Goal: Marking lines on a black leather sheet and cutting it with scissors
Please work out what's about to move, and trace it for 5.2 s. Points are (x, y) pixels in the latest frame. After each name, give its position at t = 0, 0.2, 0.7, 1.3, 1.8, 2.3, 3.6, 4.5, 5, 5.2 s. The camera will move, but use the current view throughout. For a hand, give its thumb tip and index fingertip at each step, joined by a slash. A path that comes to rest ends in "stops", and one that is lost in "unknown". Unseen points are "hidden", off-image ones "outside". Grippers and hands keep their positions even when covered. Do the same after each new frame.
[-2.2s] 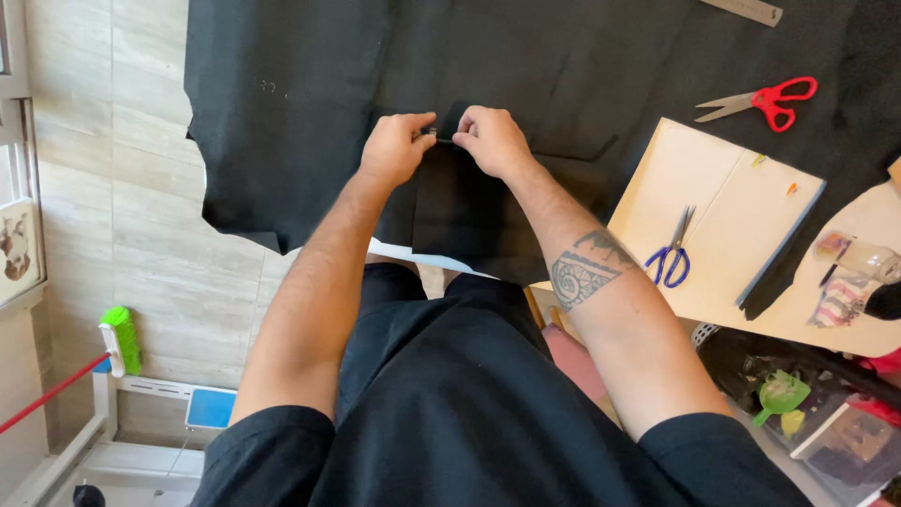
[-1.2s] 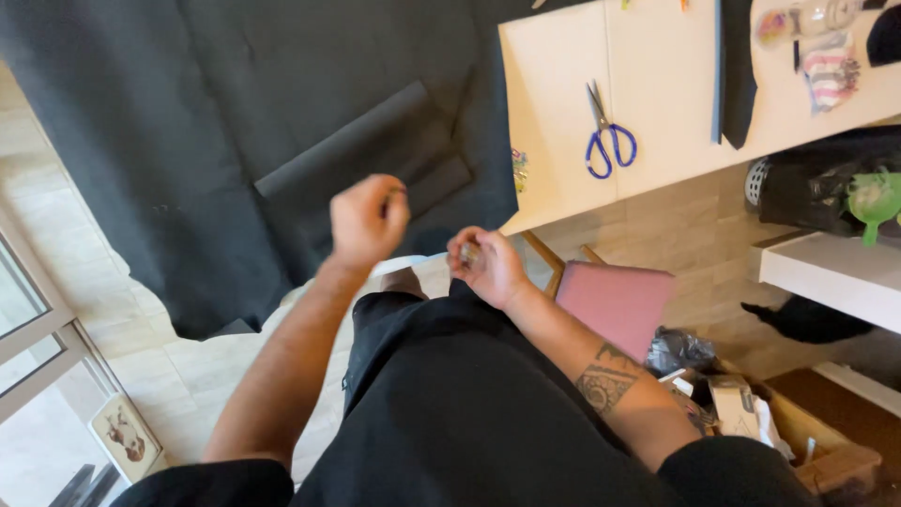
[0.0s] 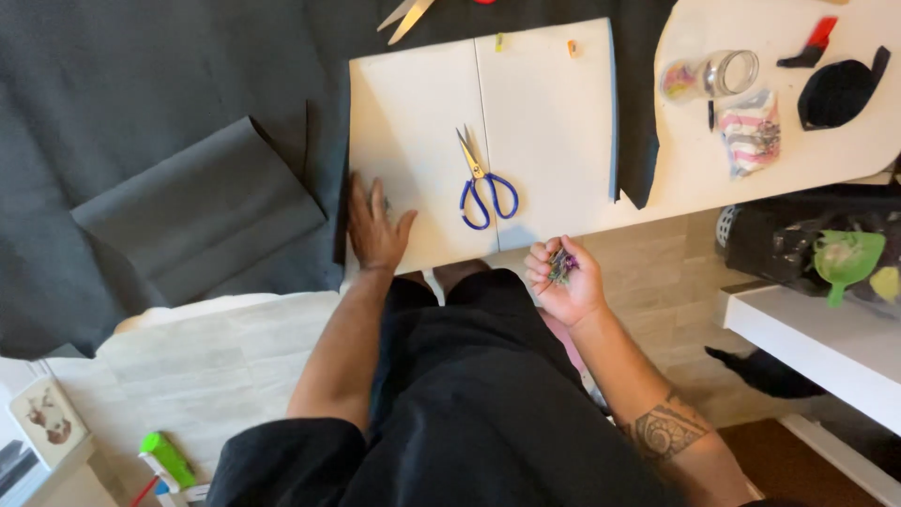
rectangular black leather piece: (200, 214) (200, 214) (200, 214) (200, 214) (200, 214) (200, 214) (200, 214) (131, 215) (112, 236) (103, 246)
thin black leather strip: (307, 141) (307, 141) (307, 141) (307, 141) (307, 141) (307, 141) (307, 141) (545, 56) (552, 79) (552, 79)
handful of colorful sewing clips: (563, 265) (580, 277) (783, 113) (691, 99) (684, 89) stops
small pile of colorful sewing clips: (381, 208) (383, 191) (387, 145) (698, 89) (683, 89) stops
left hand: (416, 207)/(377, 178) (417, 189)/(402, 191) (391, 110)/(397, 116) (787, 6)/(798, 25) (800, 13)/(812, 19) (585, 24)/(589, 1) (289, 272)/(245, 254) outside unknown
right hand: (563, 238)/(551, 249) (587, 251)/(575, 260) (859, 63)/(841, 68) (836, 33)/(793, 49) (832, 56)/(809, 34) (764, 66)/(765, 48) (573, 211)/(568, 210) (538, 109)/(537, 79) (450, 259)/(441, 253) (465, 236)/(458, 230)

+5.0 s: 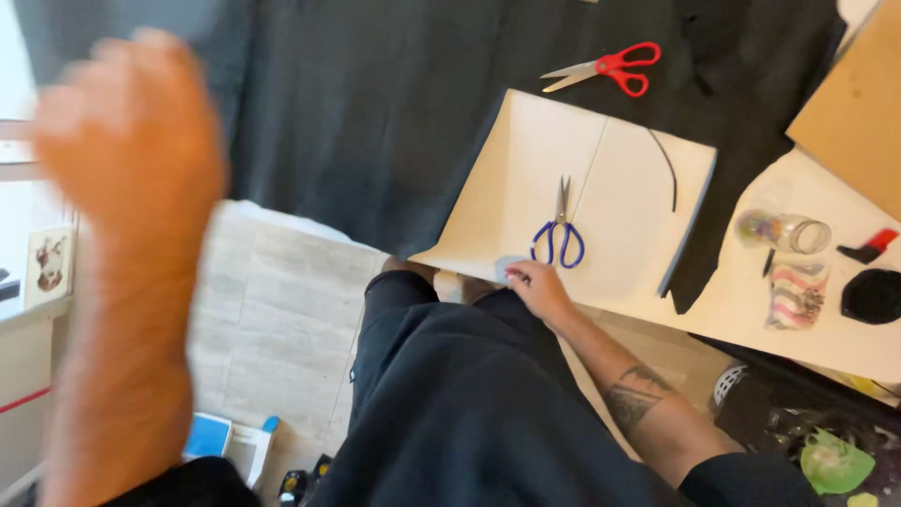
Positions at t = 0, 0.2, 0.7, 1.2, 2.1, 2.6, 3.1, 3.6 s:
rectangular black leather piece: (300, 121) (297, 123) (297, 123) (305, 132) (338, 133) (340, 132) (350, 125) (355, 129)
right hand: (509, 276)/(504, 268) (531, 263)/(527, 256) (444, 229)/(442, 215) (427, 186)/(452, 187) (477, 193)/(490, 191) (469, 196)/(475, 191) stops

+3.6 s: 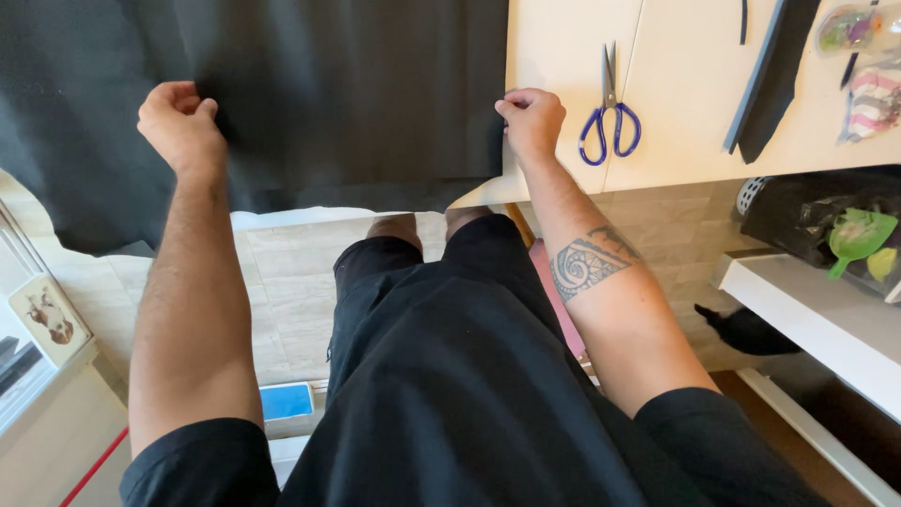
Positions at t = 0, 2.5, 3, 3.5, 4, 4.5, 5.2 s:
rectangular black leather piece: (352, 79) (295, 65) (293, 74) (298, 73) (308, 65) (328, 75) (328, 75)
black pen: (849, 69) (849, 69) (849, 69) (849, 69) (849, 69) (849, 69) (839, 95)
right hand: (498, 99)/(502, 96) (482, 169)/(490, 170) (480, 168)/(489, 170) (485, 168)/(492, 174) (486, 168)/(491, 172) (662, 141)/(662, 138) (829, 91)/(843, 81)

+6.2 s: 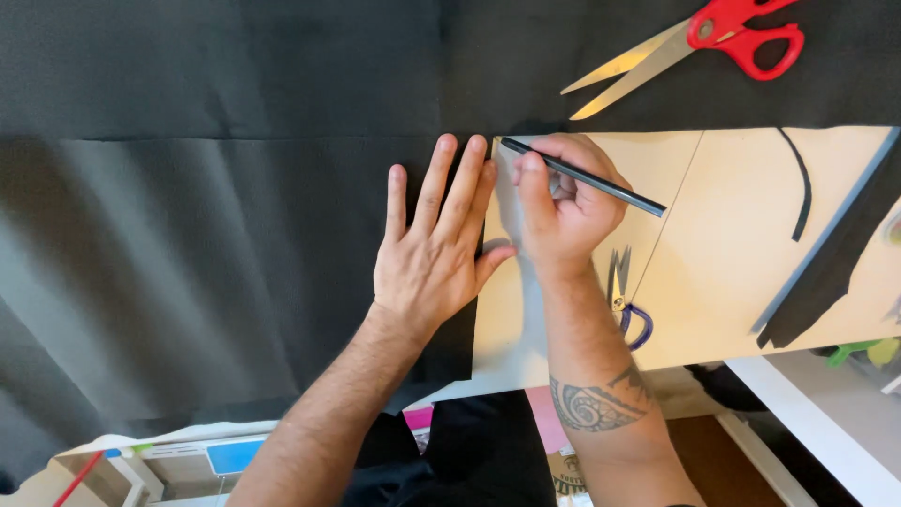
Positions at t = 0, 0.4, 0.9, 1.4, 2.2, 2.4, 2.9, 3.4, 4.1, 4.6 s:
black pen: (583, 176) (580, 179) (617, 228) (509, 402) (505, 408) (504, 409) (484, 412) (484, 405) (526, 394) (578, 161)
left hand: (524, 249)/(495, 162) (520, 241)/(490, 158) (489, 228)/(495, 167) (477, 344)/(485, 319) (469, 386)/(477, 364) (469, 388)/(478, 365) (465, 399)/(471, 366) (478, 370)/(473, 303) (506, 250)/(496, 172) (497, 245)/(490, 171)
right hand: (528, 148)/(538, 138) (535, 153)/(530, 149) (590, 184)/(578, 163) (465, 400)/(490, 385) (471, 390)/(480, 388) (470, 394)/(479, 390) (469, 393)/(458, 390) (464, 388)/(464, 384) (509, 375)/(503, 353) (541, 147)/(538, 140)

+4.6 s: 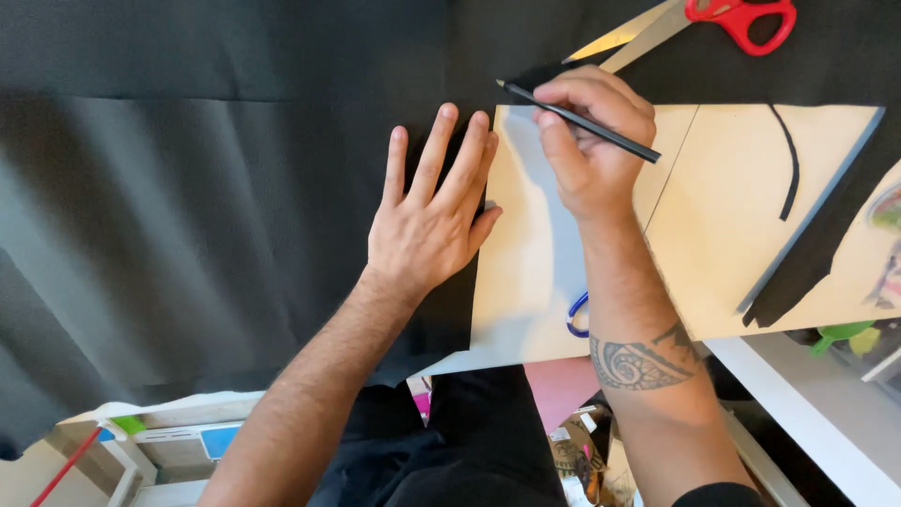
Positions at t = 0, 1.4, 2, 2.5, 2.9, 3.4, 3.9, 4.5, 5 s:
black pen: (579, 120) (602, 114) (584, 117) (558, 119) (512, 116) (461, 117) (462, 117) (318, 115) (311, 111)
left hand: (498, 210)/(493, 134) (462, 176)/(488, 146) (472, 182)/(491, 146) (472, 186)/(488, 144) (452, 179)/(469, 147) (426, 174)/(440, 138) (394, 237)/(352, 141) (386, 232)/(338, 134) (304, 205)/(191, 110)
right hand: (543, 105)/(541, 99) (567, 95)/(554, 105) (546, 96)/(539, 102) (516, 100)/(514, 103) (466, 94)/(470, 98) (415, 94)/(419, 100) (412, 97)/(425, 103) (271, 91)/(278, 98) (255, 88)/(281, 94)

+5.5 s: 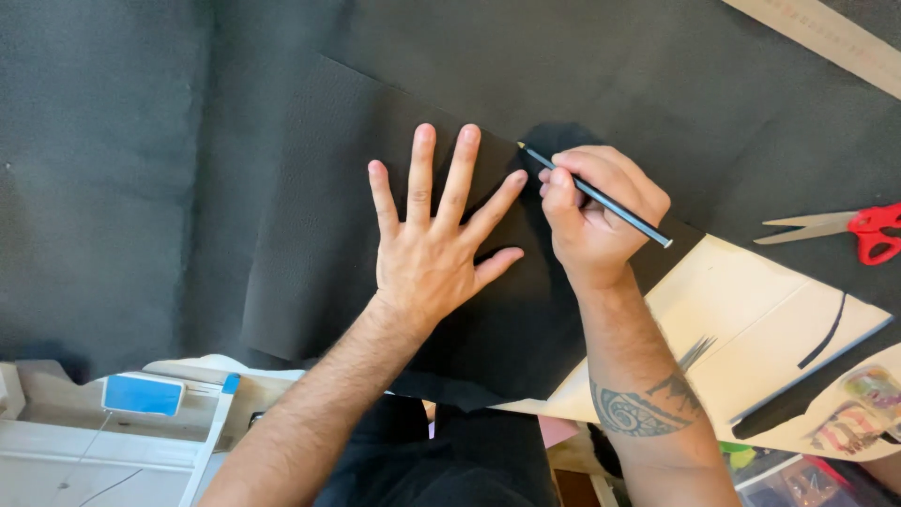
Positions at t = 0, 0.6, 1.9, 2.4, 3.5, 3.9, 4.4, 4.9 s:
black pen: (595, 194) (566, 176) (386, 71) (360, 71) (316, 148) (455, 102) (413, 107) (309, 145)
left hand: (525, 250)/(527, 170) (485, 233)/(454, 133) (469, 233)/(441, 133) (469, 225)/(435, 133) (470, 215)/(427, 135) (437, 193)/(380, 127) (415, 285)/(338, 221) (411, 286)/(332, 225)
right hand: (565, 161)/(555, 162) (530, 143)/(527, 145) (339, 43)/(345, 43) (312, 47)/(318, 57) (263, 132)/(284, 148) (430, 87)/(431, 87) (377, 91)/(378, 88) (269, 154)/(285, 148)

